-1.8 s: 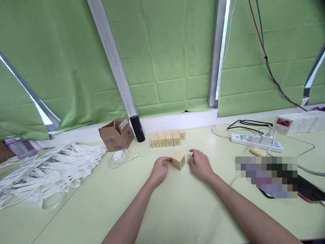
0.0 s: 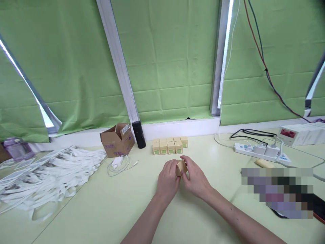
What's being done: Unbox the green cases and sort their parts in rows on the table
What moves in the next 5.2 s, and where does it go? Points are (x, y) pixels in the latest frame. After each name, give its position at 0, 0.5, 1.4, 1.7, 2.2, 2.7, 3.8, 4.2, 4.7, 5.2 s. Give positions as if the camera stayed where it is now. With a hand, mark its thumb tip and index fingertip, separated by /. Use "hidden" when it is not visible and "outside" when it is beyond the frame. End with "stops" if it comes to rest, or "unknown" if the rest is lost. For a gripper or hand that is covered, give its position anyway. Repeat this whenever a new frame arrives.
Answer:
green case shell: hidden hidden hidden hidden hidden hidden (183, 166) (186, 168) (188, 163) (190, 162)
left hand: (174, 176)/(180, 163) (176, 175)/(185, 167) (183, 172)/(179, 165) (184, 174)/(183, 162) (181, 176)/(184, 160) (178, 177)/(184, 160) (177, 173)/(180, 158) (180, 173)/(186, 159) (174, 172)/(180, 156) (175, 170)/(177, 155)
right hand: (184, 172)/(180, 158) (187, 178)/(183, 161) (184, 172)/(185, 157) (184, 175)/(186, 160) (192, 174)/(182, 160) (196, 172)/(184, 165) (188, 170)/(186, 168) (188, 166)/(189, 171) (193, 161)/(193, 165) (196, 157)/(196, 162)

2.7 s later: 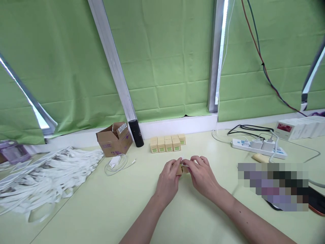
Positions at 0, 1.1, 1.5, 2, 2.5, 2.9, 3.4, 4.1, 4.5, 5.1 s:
small tan carton with green label: (182, 169) (179, 164) (180, 164) (178, 161) (177, 160) (169, 155) (169, 157) (177, 161) (175, 158) (180, 159)
green case shell: hidden (180, 164) (183, 165) (184, 160) (187, 159) (194, 155) (192, 163) hidden hidden hidden
clear plastic cover with yellow sticker: hidden hidden hidden (184, 165) (182, 161) (192, 159) (191, 167) hidden hidden hidden
left hand: (175, 175)/(181, 158) (174, 171)/(176, 155) (177, 170)/(182, 157) (171, 169)/(176, 154) (172, 168)/(173, 152) (171, 161)/(163, 149) (165, 157)/(165, 154) (171, 160)/(177, 159) (168, 160)/(171, 154) (180, 169)/(176, 155)
right hand: (193, 169)/(181, 162) (185, 167)/(183, 165) (184, 163)/(186, 168) (189, 158)/(190, 162) (192, 154)/(192, 159) (198, 151)/(199, 155) (194, 158)/(193, 161) (182, 162)/(178, 160) (179, 158)/(176, 157) (185, 158)/(179, 156)

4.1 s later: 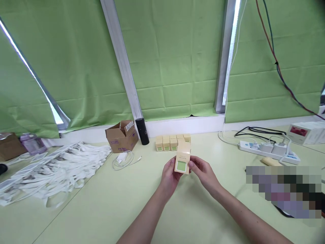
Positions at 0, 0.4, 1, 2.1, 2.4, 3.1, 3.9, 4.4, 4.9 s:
left hand: (176, 159)/(183, 158) (174, 158)/(177, 152) (186, 167)/(182, 153) (186, 172)/(181, 155) (183, 167)/(178, 155) (186, 167)/(180, 156) (188, 170)/(176, 155) (187, 166)/(184, 163) (183, 163)/(181, 164)
right hand: (188, 161)/(184, 159) (185, 157)/(182, 156) (191, 157)/(185, 155) (188, 159)/(186, 156) (190, 157)/(190, 155) (191, 157)/(185, 156) (190, 157)/(183, 159) (191, 159)/(188, 158) (194, 155)/(189, 155)

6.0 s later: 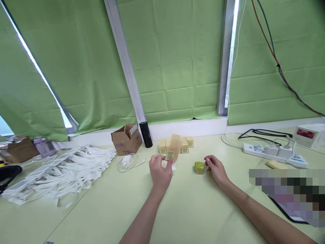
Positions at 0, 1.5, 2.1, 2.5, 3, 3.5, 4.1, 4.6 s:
small tan carton with green label: (173, 151) (161, 161) (157, 164) stops
green case shell: (200, 166) (198, 162) (194, 165) (192, 165) (185, 162) (193, 168) (192, 171) (190, 171)
clear plastic cover with yellow sticker: (200, 171) (197, 167) (191, 169) (189, 171) (185, 168) (190, 173) (192, 177) (194, 175)
left hand: (169, 159)/(168, 162) (159, 159)/(158, 158) (192, 167)/(195, 166) (186, 173)/(188, 163) (181, 164)/(187, 163) (184, 165)/(194, 175) (188, 168)/(190, 169) (187, 168)/(188, 170)
right hand: (206, 158)/(205, 161) (198, 169)/(197, 162) (197, 172)/(190, 159) (197, 173)/(191, 159) (199, 173)/(194, 156) (194, 173)/(191, 167) (193, 176)/(189, 167) (189, 177)/(187, 169)

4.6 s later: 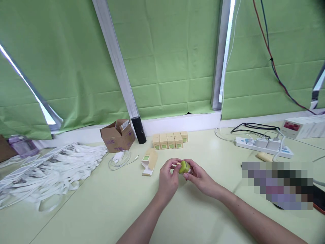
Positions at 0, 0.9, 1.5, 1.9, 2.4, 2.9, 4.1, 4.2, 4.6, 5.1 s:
green case shell: (184, 167) (168, 160) (167, 160) (168, 160) (169, 161) (180, 167) (182, 164) (179, 160) (175, 157) (187, 166)
clear plastic cover with yellow sticker: (188, 170) (190, 161) (207, 152) (203, 157) stops
small white case insert: hidden (172, 159) (171, 159) (172, 159) (172, 159) (182, 165) (177, 164) (178, 165) (180, 167) (183, 168)
left hand: (181, 164)/(182, 165) (166, 155)/(166, 160) (166, 159)/(166, 160) (167, 160)/(167, 160) (168, 162)/(168, 160) (183, 165)/(181, 164) (182, 169)/(181, 159) (183, 167)/(176, 156) (176, 160)/(174, 157) (184, 172)/(186, 164)
right hand: (183, 173)/(180, 165) (195, 163)/(189, 155) (205, 151)/(207, 153) (206, 159)/(206, 160) (207, 160)/(204, 156) (181, 176)/(180, 159) (190, 170)/(186, 153) (193, 165)/(188, 152) (191, 160)/(190, 155) (186, 165)/(183, 164)

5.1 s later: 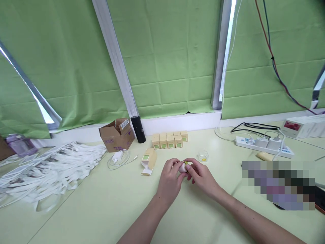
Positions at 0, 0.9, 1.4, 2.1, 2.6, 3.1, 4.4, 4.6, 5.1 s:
green case shell: (187, 165) hidden hidden (187, 167) (192, 158) (205, 148) (207, 146) (206, 147) (188, 162)
small white case insert: (182, 168) (186, 169) (185, 169) (181, 167) (172, 159) (171, 155) (190, 156) (190, 157) hidden
left hand: (184, 172)/(186, 164) (183, 171)/(189, 165) (181, 172)/(187, 165) (182, 169)/(184, 165) (169, 157)/(171, 155) (168, 153)/(169, 151) (190, 160)/(191, 152) (191, 159)/(187, 148) (184, 168)/(187, 158)
right hand: (186, 165)/(183, 164) (187, 167)/(181, 168) (187, 166)/(179, 165) (184, 174)/(180, 166) (190, 161)/(190, 156) (204, 147)/(202, 146) (206, 147)/(205, 144) (203, 149)/(203, 145) (190, 166)/(187, 155)

